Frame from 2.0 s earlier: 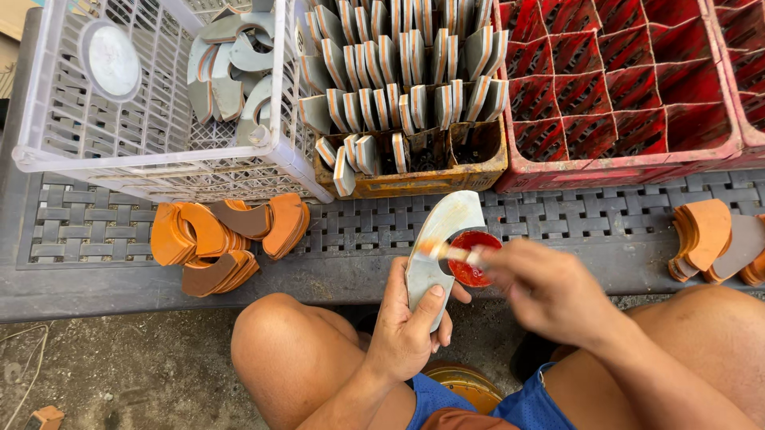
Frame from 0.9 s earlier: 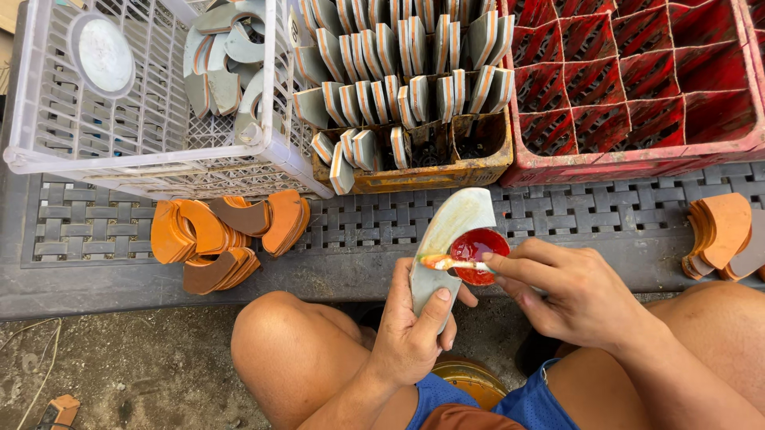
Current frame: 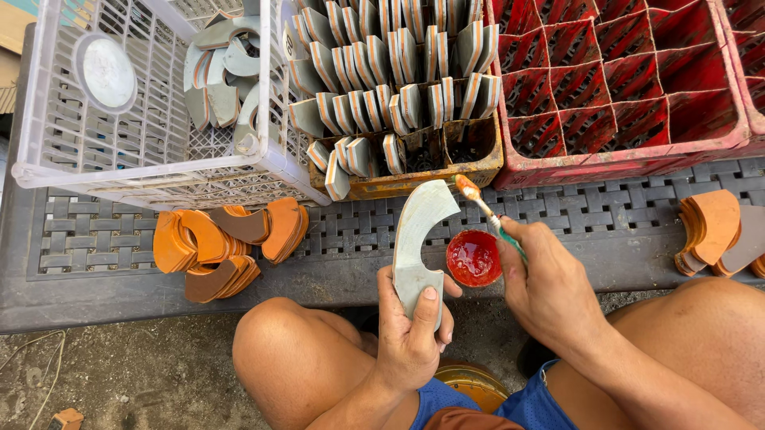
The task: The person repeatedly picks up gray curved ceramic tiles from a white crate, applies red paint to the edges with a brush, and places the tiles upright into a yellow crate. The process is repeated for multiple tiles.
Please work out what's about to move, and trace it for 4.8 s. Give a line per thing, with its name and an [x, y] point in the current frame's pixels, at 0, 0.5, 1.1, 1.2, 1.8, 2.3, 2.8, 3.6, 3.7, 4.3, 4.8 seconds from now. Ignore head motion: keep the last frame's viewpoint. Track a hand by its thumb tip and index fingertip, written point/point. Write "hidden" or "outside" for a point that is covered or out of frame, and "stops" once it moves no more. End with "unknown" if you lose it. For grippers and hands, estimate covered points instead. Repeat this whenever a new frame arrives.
green and white toothbrush: [493, 219] [464, 239] [490, 208] [486, 213] [502, 207] [498, 217] [583, 170] [544, 224] [543, 243] [541, 256] [530, 267]
gray curved tile: [410, 247] [409, 245] [416, 250] [416, 251] [416, 252] [410, 248] [399, 251] [450, 273] [453, 274] [471, 299] [457, 292]
left hand: [429, 288]/[424, 277] [433, 290]/[424, 276] [436, 296]/[427, 278] [438, 298]/[429, 280] [437, 301]/[428, 283] [432, 294]/[423, 279] [414, 300]/[412, 263] [415, 303]/[421, 273] [415, 304]/[422, 274] [414, 316]/[438, 295] [408, 313]/[424, 284]
right hand: [497, 254]/[500, 231] [486, 265]/[490, 238] [499, 249]/[501, 218] [503, 249]/[505, 218] [514, 244]/[513, 211] [513, 244]/[513, 221] [581, 199]/[598, 181] [556, 247]/[560, 231] [552, 264]/[547, 244] [554, 270]/[560, 256] [546, 282]/[541, 262]

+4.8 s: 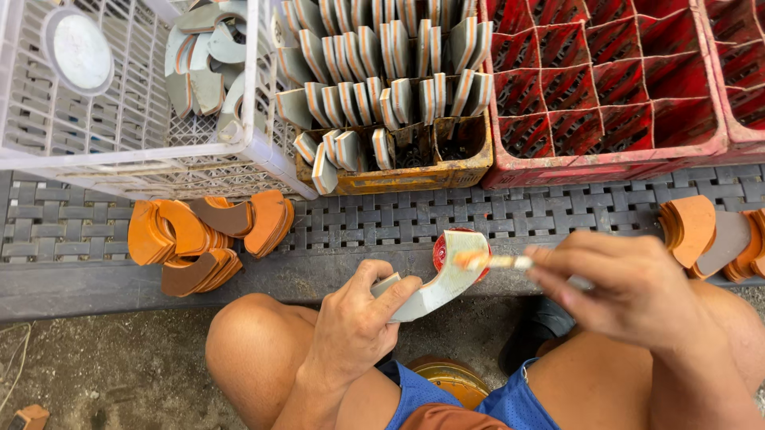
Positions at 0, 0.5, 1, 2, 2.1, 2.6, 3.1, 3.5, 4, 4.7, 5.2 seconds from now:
green and white toothbrush: [521, 263] [537, 223] [526, 237] [470, 279] [479, 294] [485, 291] [488, 262] [521, 219] [568, 197] [567, 203] [566, 207]
gray curved tile: [447, 287] [442, 277] [446, 283] [432, 260] [430, 263] [436, 265] [427, 263] [431, 262] [409, 256] [362, 170] hidden
left hand: [397, 307]/[415, 279] [390, 307]/[407, 276] [393, 308]/[412, 279] [389, 296]/[394, 266] [388, 293]/[393, 265] [388, 297]/[397, 268] [387, 293]/[391, 266] [384, 299]/[389, 268] [381, 299]/[355, 273] [367, 195]/[331, 171] [360, 169]/[363, 116]
right hand: [536, 278]/[532, 258] [551, 248]/[556, 230] [535, 248]/[536, 230] [497, 297]/[491, 277] [499, 310]/[491, 288] [501, 310]/[495, 287] [506, 279]/[507, 261] [525, 243]/[528, 223] [570, 205]/[579, 191] [572, 214]/[579, 194] [571, 222]/[576, 199]

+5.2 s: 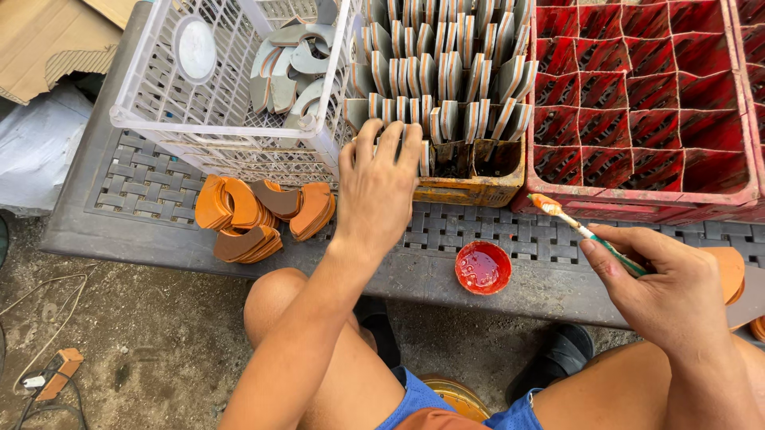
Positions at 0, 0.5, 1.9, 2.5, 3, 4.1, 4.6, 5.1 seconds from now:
green and white toothbrush: [586, 233] [580, 235] [569, 243] [562, 242] [562, 247] [554, 246] [559, 244] [576, 250]
left hand: [402, 173]/[412, 128] [414, 171]/[416, 133] [398, 172]/[403, 146] [396, 159]/[404, 144] [395, 165]/[413, 149] [426, 164]/[427, 143] [339, 108]/[338, 81] [308, 138]/[284, 141]
right hand: [589, 247]/[596, 227] [586, 250]/[593, 231] [573, 256]/[579, 235] [569, 257]/[575, 237] [567, 259]/[571, 239] [560, 258]/[566, 241] [563, 257]/[567, 239] [580, 256]/[585, 243]

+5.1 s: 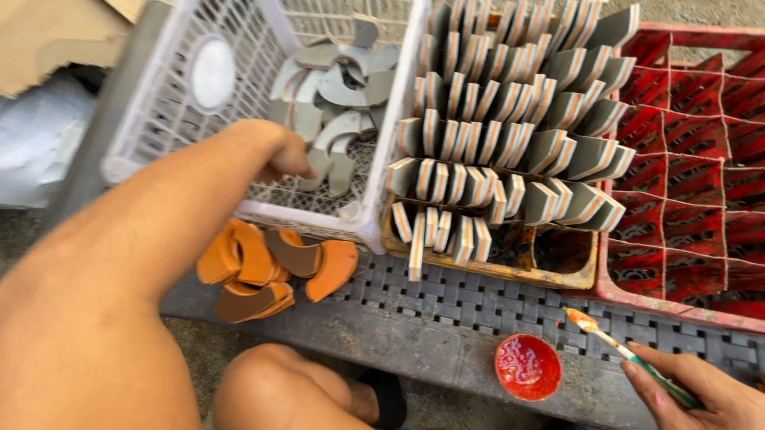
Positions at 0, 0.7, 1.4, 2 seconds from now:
green and white toothbrush: [625, 352] [578, 387] [553, 414] outside
gray curved tile: [329, 135] [283, 46] [385, 342] [404, 352]
left hand: [319, 176]/[291, 174] [245, 78]/[232, 51] [404, 393]/[399, 371] [423, 409]/[418, 387]
right hand: [631, 364]/[637, 345] [602, 421]/[592, 389] outside/[574, 427] outside/[573, 429]

